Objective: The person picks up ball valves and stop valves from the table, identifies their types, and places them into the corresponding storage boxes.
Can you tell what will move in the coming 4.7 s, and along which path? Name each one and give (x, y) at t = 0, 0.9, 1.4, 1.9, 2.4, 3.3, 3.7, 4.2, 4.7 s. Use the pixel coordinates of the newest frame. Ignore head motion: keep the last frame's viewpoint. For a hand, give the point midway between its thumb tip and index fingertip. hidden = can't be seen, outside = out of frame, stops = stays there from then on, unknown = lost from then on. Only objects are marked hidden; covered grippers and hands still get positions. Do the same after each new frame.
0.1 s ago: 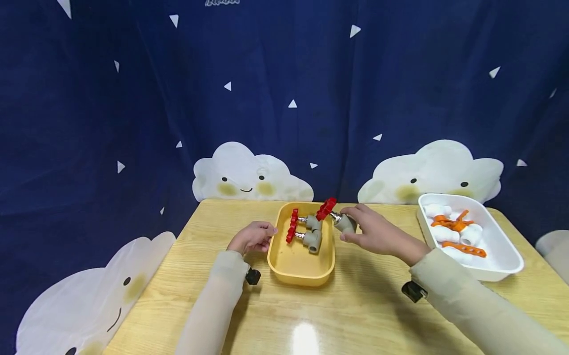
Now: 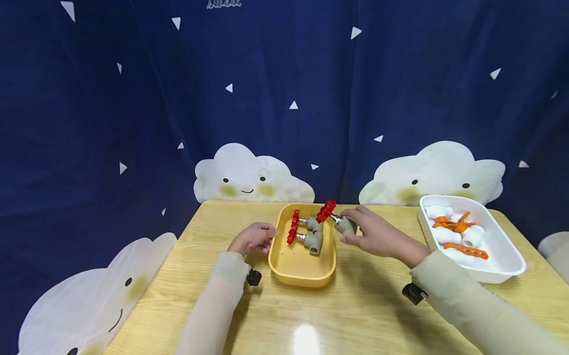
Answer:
grey stop valve with red handwheel: (339, 220) (320, 233) (311, 241) (306, 251) (295, 256) (292, 258) (294, 260) (296, 263) (299, 262)
right hand: (343, 227) (329, 237) (321, 246) (318, 257) (304, 259) (303, 263) (305, 266) (308, 268) (311, 270)

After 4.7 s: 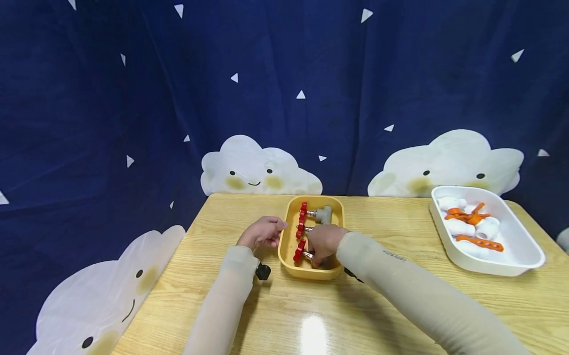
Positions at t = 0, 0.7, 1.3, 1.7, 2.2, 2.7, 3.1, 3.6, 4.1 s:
grey stop valve with red handwheel: (307, 255) (315, 258) (315, 258) (315, 258) (315, 258) (315, 258) (313, 258) (293, 254) (275, 251)
yellow storage box: (312, 239) (312, 239) (312, 239) (312, 239) (312, 239) (312, 239) (310, 238) (291, 235) (275, 233)
left hand: (288, 229) (289, 230) (288, 230) (289, 231) (288, 229) (288, 232) (286, 231) (269, 229) (253, 227)
right hand: (319, 263) (343, 242) (395, 232) (410, 250) (410, 249) (402, 247) (399, 251) (400, 256) (397, 259)

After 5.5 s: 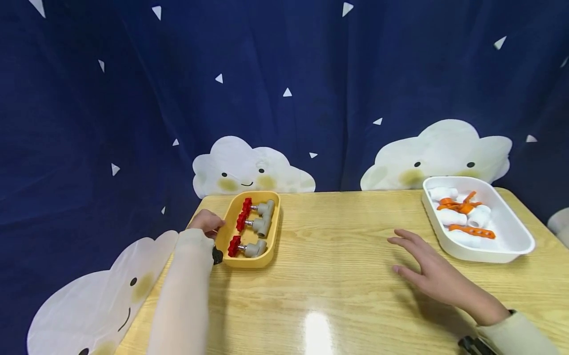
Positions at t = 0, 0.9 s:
grey stop valve with red handwheel: (249, 248) (227, 245)
yellow storage box: (249, 230) (227, 227)
left hand: (226, 225) (202, 226)

